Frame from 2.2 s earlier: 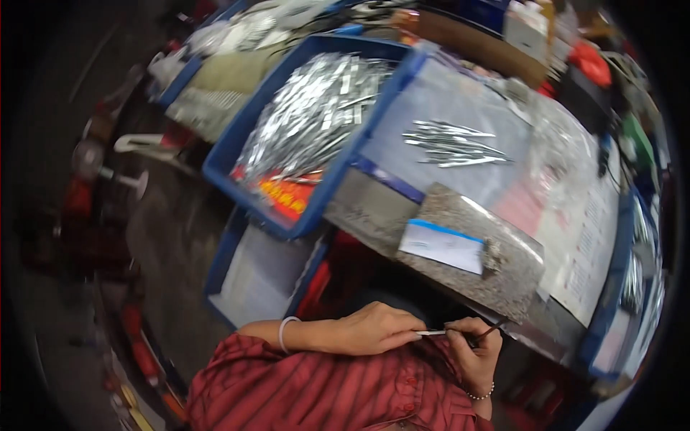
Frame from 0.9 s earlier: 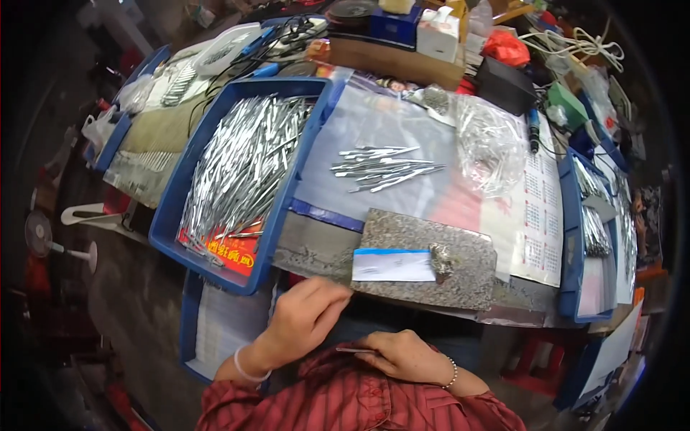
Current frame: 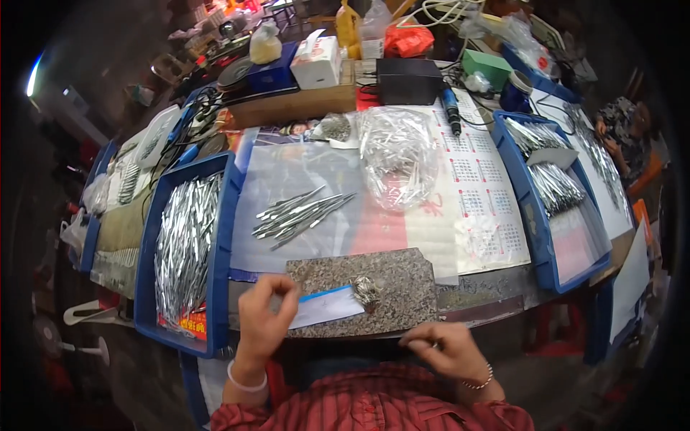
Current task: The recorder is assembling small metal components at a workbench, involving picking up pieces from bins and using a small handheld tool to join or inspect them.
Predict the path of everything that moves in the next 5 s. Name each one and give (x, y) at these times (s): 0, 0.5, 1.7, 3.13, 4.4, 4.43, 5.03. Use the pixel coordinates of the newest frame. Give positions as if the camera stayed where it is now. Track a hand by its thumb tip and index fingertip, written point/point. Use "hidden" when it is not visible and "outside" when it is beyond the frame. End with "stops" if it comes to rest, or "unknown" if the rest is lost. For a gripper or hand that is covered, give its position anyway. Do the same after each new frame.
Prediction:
dark slim hand tool: (423, 345) (389, 168) (400, 161) (394, 365) (385, 372) (386, 373) (355, 396)
slim silver metal piece: (282, 293) (312, 363) (299, 357) (352, 350) (342, 345) (343, 345) (330, 354)
small clear plastic sleeve: hidden hidden (391, 171) (352, 362) (348, 352) (348, 352) (340, 359)
left hand: (294, 292)/(288, 290) (304, 369)/(297, 363) (295, 359)/(298, 354) (325, 336)/(343, 330) (325, 331)/(342, 327) (325, 331)/(342, 327) (315, 342)/(326, 340)
right hand: (411, 344)/(406, 337) (400, 182)/(405, 181) (399, 175)/(401, 168) (376, 366)/(366, 350) (362, 359)/(355, 348) (362, 358)/(355, 348) (357, 375)/(343, 360)

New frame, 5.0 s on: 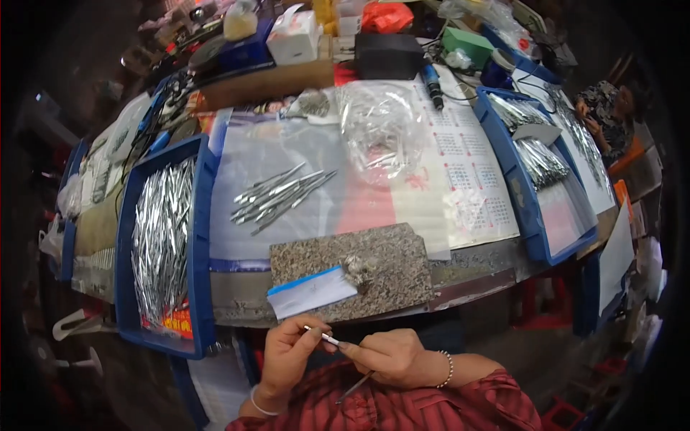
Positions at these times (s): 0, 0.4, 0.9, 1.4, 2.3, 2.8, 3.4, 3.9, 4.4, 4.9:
dark slim hand tool: (360, 383) (351, 397) (363, 317) (326, 311) (432, 310) (375, 320) (333, 345) (392, 325) (431, 306) (424, 295)
slim silver metal piece: (330, 339) (328, 363) (299, 315) (283, 315) (314, 304) (328, 300) (293, 306) (321, 299) (319, 300) (360, 325)
left hand: (313, 328)/(323, 325) (318, 365)/(326, 366) (275, 326)/(279, 324) (273, 326)/(277, 323) (286, 319)/(288, 309) (304, 322)/(306, 300) (290, 321)/(288, 309) (292, 315)/(289, 308) (289, 315)/(285, 308) (318, 339)/(315, 335)
right hand: (359, 359)/(345, 346) (354, 371)/(340, 362) (346, 319)/(333, 303) (292, 318)/(299, 305) (427, 303)/(388, 299) (350, 314)/(342, 295) (291, 333)/(301, 318) (402, 325)/(372, 297) (410, 301)/(389, 295) (388, 325)/(384, 310)

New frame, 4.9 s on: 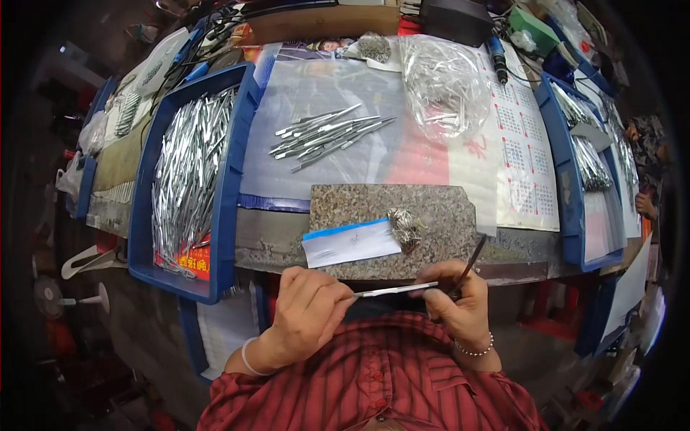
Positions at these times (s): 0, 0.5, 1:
slim silver metal piece: (396, 289) (408, 300) (402, 299)
left hand: (347, 299)/(347, 294) (370, 307)/(369, 303) (365, 306)/(368, 298)
right hand: (424, 294)/(423, 277) (432, 297)/(433, 291) (425, 298)/(425, 293)

